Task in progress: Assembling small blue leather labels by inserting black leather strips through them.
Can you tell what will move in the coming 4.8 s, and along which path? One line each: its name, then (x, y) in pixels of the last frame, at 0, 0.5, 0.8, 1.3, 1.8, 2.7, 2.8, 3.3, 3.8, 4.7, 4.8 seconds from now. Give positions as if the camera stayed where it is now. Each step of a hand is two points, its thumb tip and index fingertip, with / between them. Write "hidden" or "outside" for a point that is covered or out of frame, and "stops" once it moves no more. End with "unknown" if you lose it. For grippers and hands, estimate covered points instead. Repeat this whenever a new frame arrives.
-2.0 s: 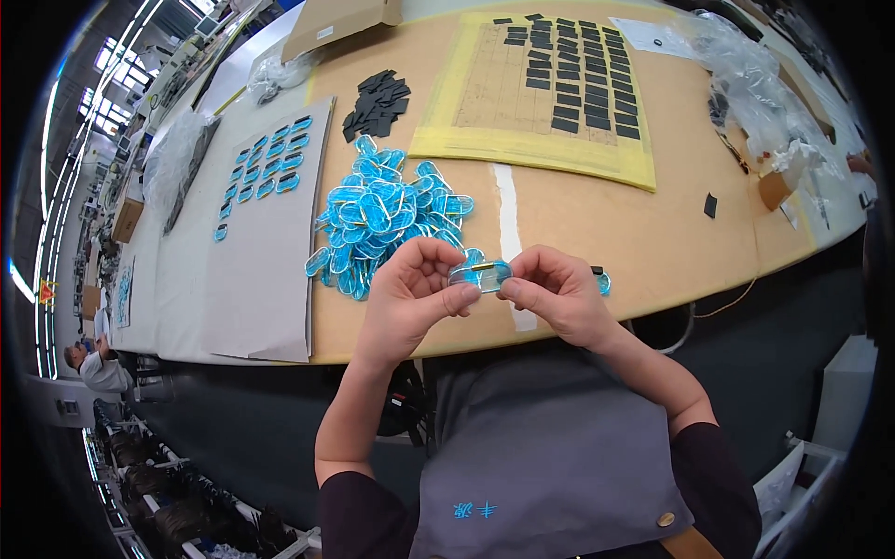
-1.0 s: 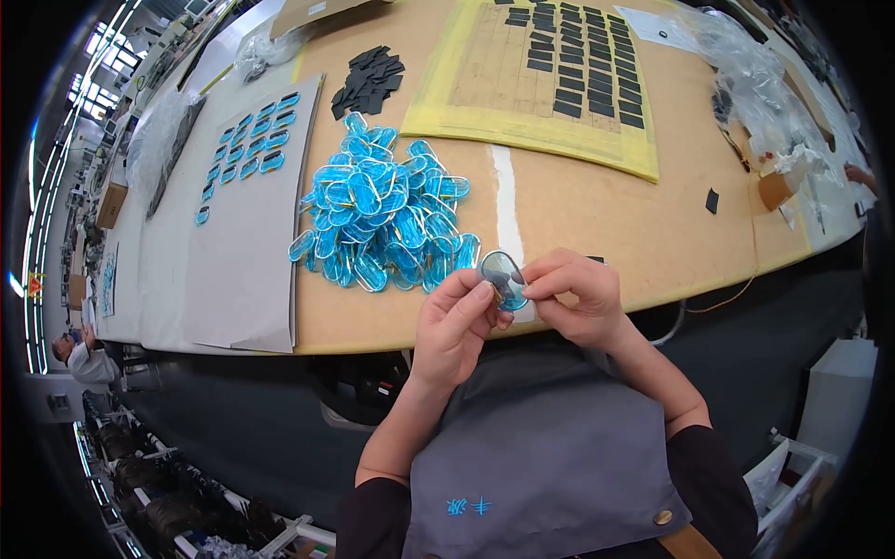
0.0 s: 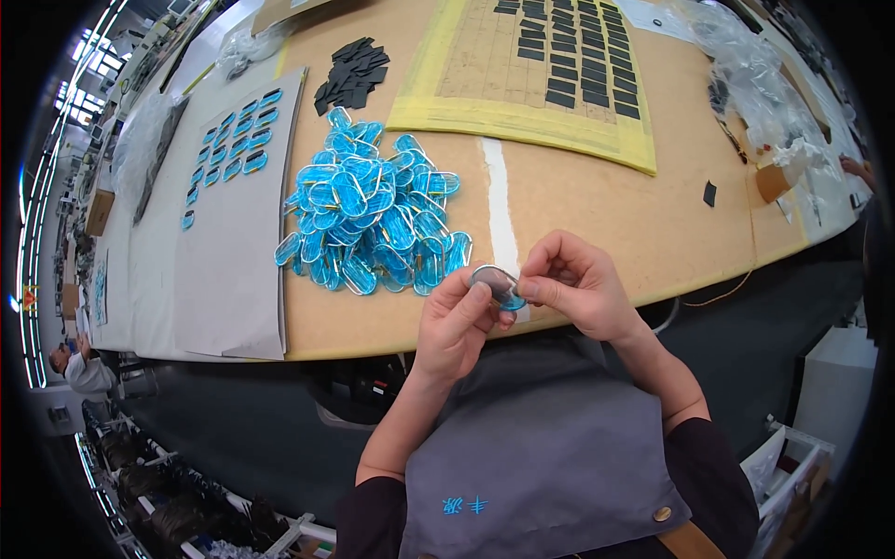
oval metal buckle with blue film: (496, 288) (502, 285) (506, 290) (507, 285) (506, 289) (515, 296) (515, 297) (517, 297) (517, 302) (526, 312) (521, 305)
black leather strip: (559, 99) (559, 99) (559, 99) (557, 101) (533, 182) (523, 290) (521, 291) (520, 293) (520, 297) (530, 303) (526, 295)
left hand: (477, 286)/(499, 280) (488, 294)/(496, 283) (500, 300)/(502, 292) (492, 279)/(502, 282) (500, 285)/(505, 287) (514, 295)/(521, 284) (513, 295)/(520, 281) (516, 296)/(521, 258) (513, 299)/(521, 262) (517, 321)/(508, 305) (510, 311)/(497, 300)
right hand: (530, 288)/(529, 273) (529, 276)/(521, 266) (535, 257)/(532, 248) (565, 107)/(573, 99) (550, 186)/(553, 180) (542, 301)/(547, 293) (541, 302)/(546, 295) unknown

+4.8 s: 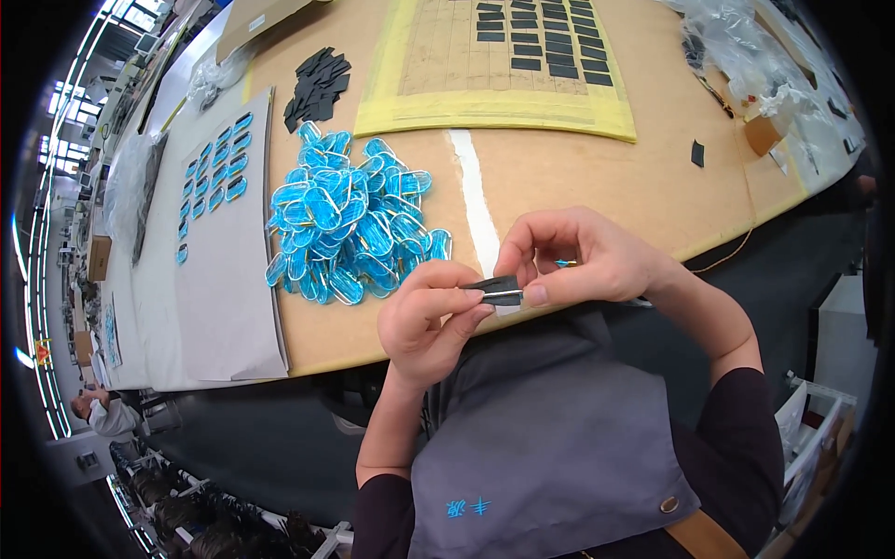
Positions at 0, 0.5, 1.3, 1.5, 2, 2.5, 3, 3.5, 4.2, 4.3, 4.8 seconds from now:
oval metal buckle with blue film: (499, 299) (508, 294) (512, 286) (514, 286) (517, 289) (524, 294) (527, 292) (531, 291) stops
black leather strip: (496, 291) (505, 284) (509, 269) (511, 268) (514, 272) (522, 278) (528, 277) (534, 279) stops
left hand: (491, 305)/(472, 297) (494, 300)/(475, 293) (503, 288)/(484, 280) (503, 284)/(484, 279) (506, 289)/(485, 283) (516, 294)/(499, 287) (521, 292)/(503, 288) (527, 295)/(508, 287) (517, 292)/(503, 282) stops
right hand: (532, 306)/(514, 286) (530, 303)/(522, 280) (527, 280)/(526, 266) (529, 277)/(528, 263) (531, 281)/(530, 268) (538, 282)/(540, 271) (538, 287)/(537, 273) (542, 286)/(545, 275) (538, 290)/(532, 272) stops

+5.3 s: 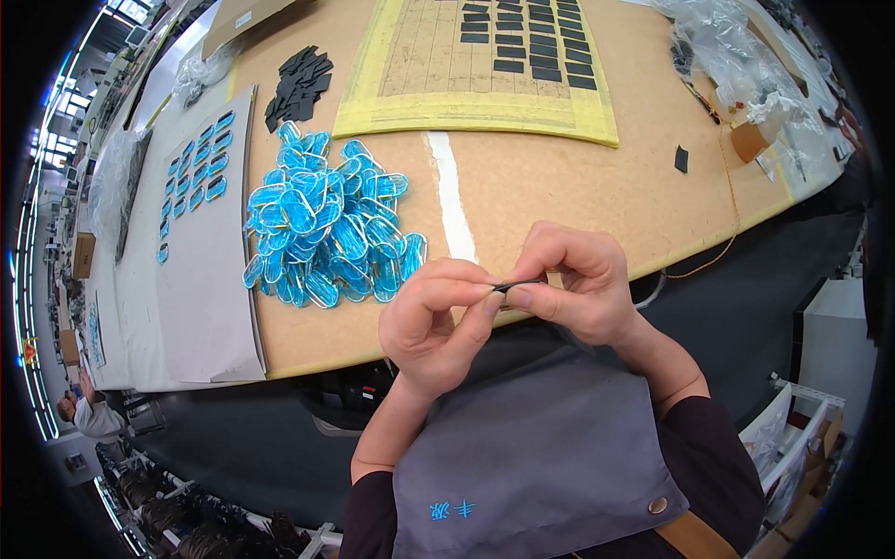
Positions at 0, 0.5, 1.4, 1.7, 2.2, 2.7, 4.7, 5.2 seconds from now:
oval metal buckle with blue film: (512, 296) (508, 298) (507, 300) (507, 296) (506, 297) (499, 297) (407, 417) (454, 434)
black leather strip: (515, 285) (505, 284) (505, 285) (508, 284) (508, 286) (498, 286) (419, 406) (467, 422)
left hand: (495, 298)/(481, 289) (501, 306)/(493, 279) (494, 298)/(491, 284) (495, 297)/(492, 283) (498, 294)/(493, 283) (496, 289)/(491, 274) (399, 412)/(388, 397) (463, 427)/(457, 416)

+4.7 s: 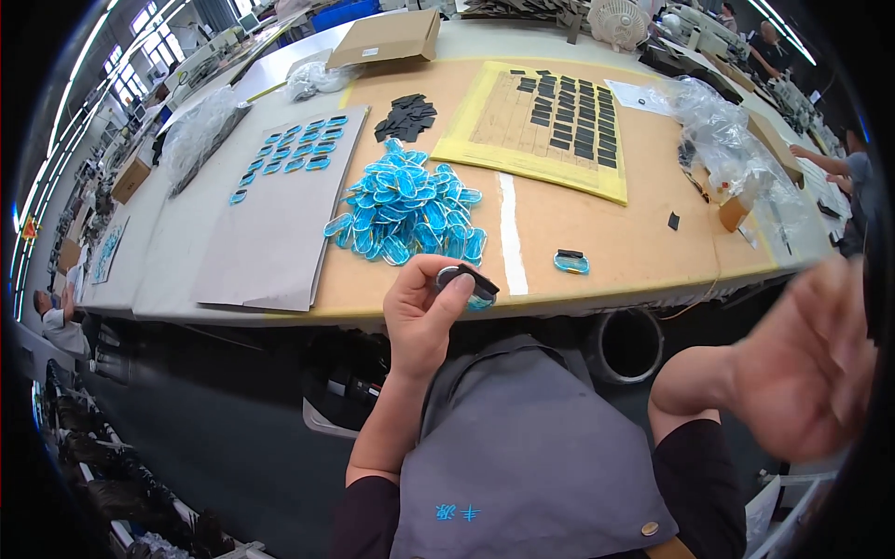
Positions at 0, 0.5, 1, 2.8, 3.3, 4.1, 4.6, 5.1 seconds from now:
oval metal buckle with blue film: (466, 291) (493, 323) (506, 278) (489, 245) (488, 243) (495, 255) (495, 250) (483, 246)
black leather strip: (478, 281) (506, 311) (517, 272) (499, 239) (498, 236) (505, 254) (504, 257) (489, 241)
left hand: (463, 283)/(458, 270) (502, 315)/(499, 308) (499, 263)/(507, 268) (483, 237)/(492, 242) (480, 240)/(488, 244) (491, 253)/(496, 255) (492, 270)/(493, 258) (482, 268)/(477, 253)

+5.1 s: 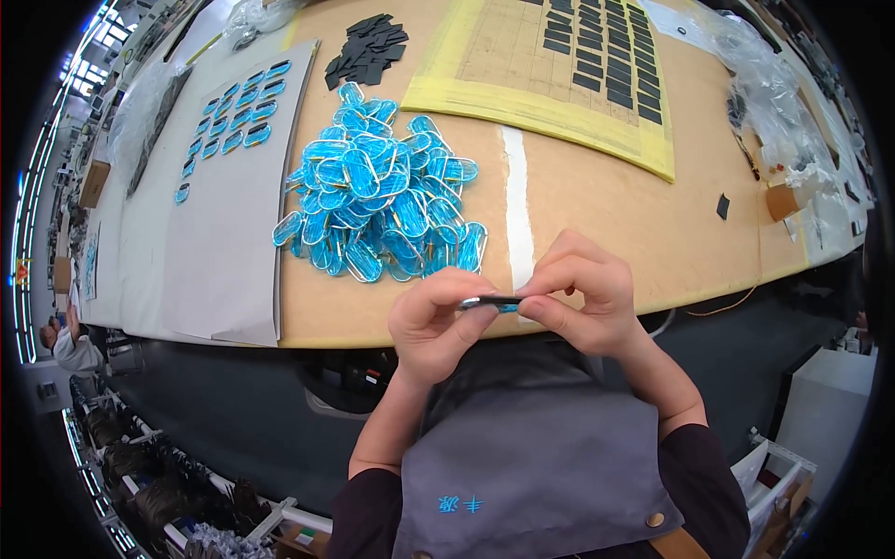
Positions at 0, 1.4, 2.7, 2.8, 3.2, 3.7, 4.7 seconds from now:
oval metal buckle with blue film: (492, 305) (484, 319) (210, 190) (196, 188) (203, 174) stops
black leather strip: (501, 299) (502, 310) (209, 180) (195, 180) (202, 167) stops
oval metal buckle with blue film: (359, 173) (359, 173) (359, 173) (359, 173) (359, 173) (359, 173) (495, 263)
left hand: (489, 314)/(481, 300) (475, 272)/(488, 289) (209, 182)/(212, 185) (197, 176)/(199, 181) (204, 169)/(197, 177) (323, 154)/(312, 141) (454, 247)/(456, 254)
right hand: (527, 304)/(529, 294) (507, 317)/(523, 327) (495, 287)/(499, 287) (495, 286)/(499, 286) (497, 292)/(501, 292) (488, 297)/(492, 296) (526, 270)/(516, 245)

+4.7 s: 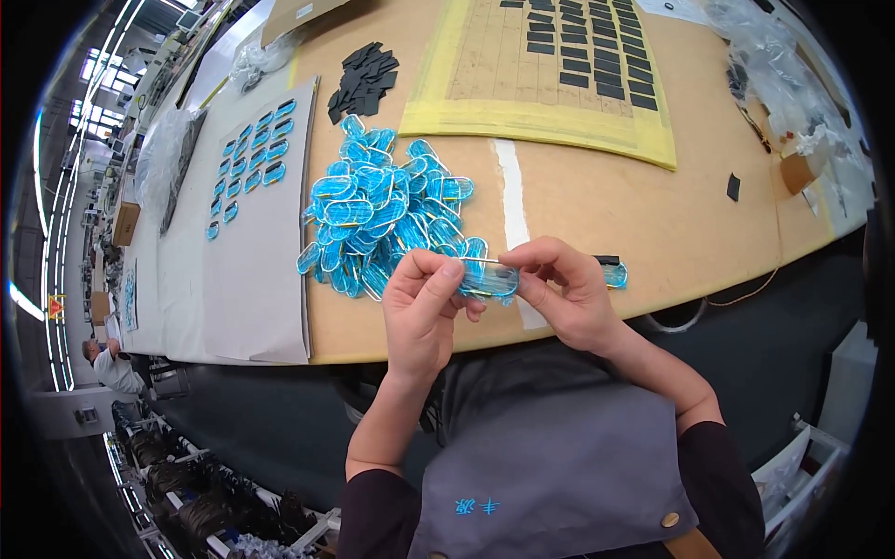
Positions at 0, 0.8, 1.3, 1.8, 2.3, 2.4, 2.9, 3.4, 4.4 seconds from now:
oval metal buckle with blue film: (485, 278) (526, 313) (506, 287) (508, 306) (503, 297) (502, 294) (504, 297) (496, 300) (515, 294)
black leather strip: (643, 102) (643, 102) (643, 102) (643, 102) (642, 107) (641, 111) (621, 132) (567, 280) (523, 281)
left hand: (447, 266)/(451, 272) (494, 300)/(504, 297) (484, 284)/(501, 276) (495, 322)/(501, 304) (493, 288)/(495, 288) (494, 284)/(497, 284) (504, 293)/(504, 276) (498, 295)/(496, 272) (516, 290)/(519, 272)
right hand: (521, 281)/(507, 258) (540, 295)/(537, 279) (536, 296)/(533, 280) (539, 296)/(529, 284) (651, 106)/(654, 99) (649, 112)/(651, 105) (634, 138)/(637, 133) (587, 285)/(580, 294) (547, 276)/(557, 282)

